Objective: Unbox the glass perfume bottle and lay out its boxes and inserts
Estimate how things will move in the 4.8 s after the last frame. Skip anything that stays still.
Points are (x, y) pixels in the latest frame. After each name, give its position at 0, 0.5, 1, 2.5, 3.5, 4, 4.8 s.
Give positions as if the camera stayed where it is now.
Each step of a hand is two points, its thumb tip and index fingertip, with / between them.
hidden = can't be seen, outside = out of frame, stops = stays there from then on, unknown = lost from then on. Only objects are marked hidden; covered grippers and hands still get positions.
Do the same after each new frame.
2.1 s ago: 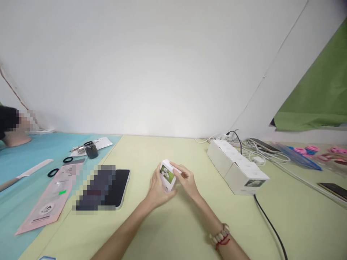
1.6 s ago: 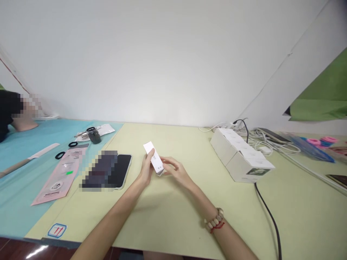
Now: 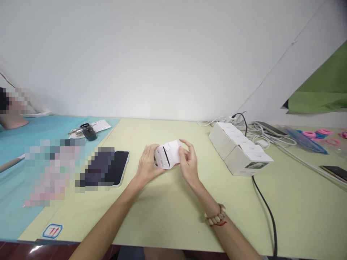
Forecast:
white perfume box with green picture: (168, 155) (159, 151) (162, 161) (165, 159) (166, 160) (171, 153) (169, 164)
left hand: (167, 165)/(160, 147) (163, 162)/(152, 145) (169, 164)/(154, 146) (163, 159)/(164, 149) (162, 156)/(161, 155) (168, 161)/(156, 149) (172, 173)/(169, 157)
right hand: (180, 150)/(179, 142) (165, 163)/(164, 150) (168, 157)/(164, 150) (170, 157)/(165, 151) (167, 163)/(168, 150) (177, 151)/(183, 137) (165, 171)/(170, 158)

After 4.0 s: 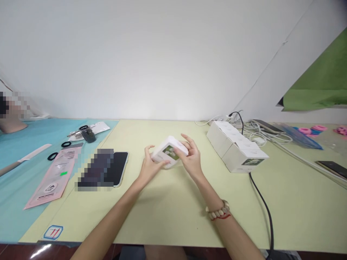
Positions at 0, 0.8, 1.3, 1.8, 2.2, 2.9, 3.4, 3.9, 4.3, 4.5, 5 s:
white perfume box with green picture: (169, 152) (167, 163) (166, 158) (164, 156) stops
left hand: (166, 160)/(155, 148) (171, 172)/(167, 156) (168, 166)/(163, 152) (170, 168)/(156, 143) (168, 165)/(153, 150) unknown
right hand: (175, 150)/(181, 136) (163, 170)/(168, 157) (171, 161)/(174, 161) (171, 160)/(166, 160) (176, 158)/(171, 167) (166, 158)/(168, 160) (169, 158)/(170, 151) (170, 156)/(174, 150) (167, 156)/(172, 150) (167, 156)/(172, 148) (169, 154)/(170, 147)

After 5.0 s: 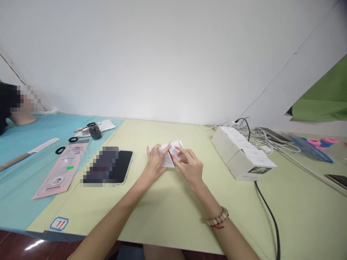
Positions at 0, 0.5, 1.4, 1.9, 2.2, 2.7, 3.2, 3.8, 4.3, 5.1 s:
white perfume box with green picture: (169, 155) (169, 156) (164, 156) (160, 153) (159, 154) (153, 153) stops
round glass perfume bottle: hidden hidden (177, 155) (183, 154) (183, 154) (185, 155) (171, 160) (173, 163) stops
small shiny bottle cap: hidden hidden hidden (192, 148) (193, 149) (196, 147) (177, 150) (193, 147) (192, 152) (194, 155)
white folded cardboard insert: hidden hidden hidden (174, 153) (173, 154) (167, 149) (163, 145) stops
left hand: (167, 164)/(170, 146) (167, 164)/(173, 146) (160, 166)/(173, 146) (157, 163)/(169, 144) (155, 163)/(167, 144) (152, 162)/(159, 143) (173, 166)/(170, 157) (174, 169)/(170, 161) (202, 207)/(203, 197) (182, 179)/(189, 177)
right hand: (175, 156)/(177, 149) (183, 155)/(176, 153) (175, 157)/(174, 153) (187, 149)/(185, 148) (190, 149)/(187, 148) (194, 148)/(191, 148) (176, 155)/(171, 150) (192, 149)/(194, 144) (189, 154)/(194, 148) (189, 154)/(187, 151)

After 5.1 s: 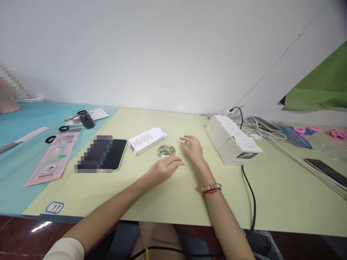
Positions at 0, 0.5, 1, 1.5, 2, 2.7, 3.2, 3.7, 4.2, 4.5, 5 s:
white perfume box with green picture: (145, 141) (145, 141) (145, 141) (145, 141) (145, 141) (145, 141) (145, 141) (145, 141) (160, 136) (150, 133) (133, 128)
round glass perfume bottle: (166, 151) (166, 151) (166, 151) (166, 151) (166, 151) (168, 149) (177, 145) (180, 144) stops
tiny round silvery piece: (180, 157) (180, 157) (180, 157) (184, 171) hidden hidden hidden hidden hidden hidden hidden
white folded cardboard insert: (157, 134) (157, 134) (157, 134) (157, 134) (157, 134) (157, 134) (157, 134) (157, 134) (170, 131) (174, 131) (189, 123)
left hand: (174, 165)/(180, 162) (177, 171)/(186, 169) (187, 182)/(191, 174) (185, 174)/(186, 172) (168, 153)/(173, 151) (165, 154)/(163, 144) (169, 150)/(173, 148) (170, 147)/(169, 138) (163, 145)/(153, 130) (154, 140)/(149, 126) (142, 136)/(144, 121)
right hand: (182, 142)/(180, 139) (182, 145)/(180, 142) (190, 146)/(189, 143) (187, 146)/(188, 138) (171, 150)/(166, 148) (182, 149)/(182, 147) (190, 147)/(187, 143) (190, 144)/(190, 139) (175, 139)/(177, 133) (183, 136)/(184, 137) (190, 136)/(189, 133)

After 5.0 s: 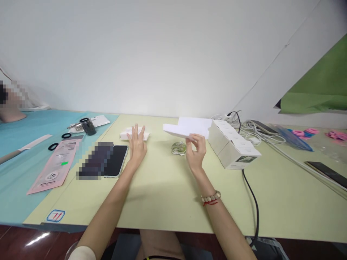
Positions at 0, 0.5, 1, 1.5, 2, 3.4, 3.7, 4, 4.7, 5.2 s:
white folded cardboard insert: (187, 129) (165, 138) (172, 141) (170, 139) (168, 140) (168, 141) (165, 139) (204, 128) (200, 135) (196, 135)
left hand: (143, 142)/(145, 127) (168, 153)/(153, 130) (159, 147)/(162, 136) (160, 139)/(167, 146) (158, 137)/(160, 135) (163, 140)/(170, 142) (161, 138)/(166, 137) (160, 145)/(155, 134) (152, 150)/(150, 141) (151, 149)/(149, 142)
right hand: (189, 141)/(188, 138) (178, 151)/(173, 150) (174, 150)/(178, 143) (175, 146)/(180, 136) (171, 149)/(178, 139) (168, 150)/(176, 137) (166, 151)/(175, 134) (200, 135)/(218, 129) (205, 141)/(209, 136) (197, 144)/(192, 136)

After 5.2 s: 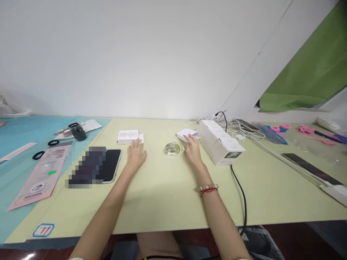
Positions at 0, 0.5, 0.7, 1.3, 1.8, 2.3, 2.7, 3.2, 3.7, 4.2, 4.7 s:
white perfume box with dark picture: (231, 154) (231, 154) (231, 154) (231, 148) (219, 142) (165, 157) (154, 149) (152, 150) stops
left hand: (144, 151)/(143, 144) (141, 150)/(137, 142) (143, 147)/(140, 137) (148, 146)/(147, 139) (159, 149)/(158, 139) (166, 165)/(163, 146) (156, 154)/(153, 140) (158, 156)/(156, 143) (158, 156)/(155, 141) stops
right hand: (188, 144)/(184, 136) (188, 142)/(184, 135) (206, 140)/(207, 130) (216, 141)/(247, 149) (206, 138)/(226, 138) (158, 163)/(162, 149) (157, 155)/(159, 140) (159, 155)/(158, 143) (162, 151)/(157, 149) (157, 154)/(155, 152) (158, 155)/(158, 153)

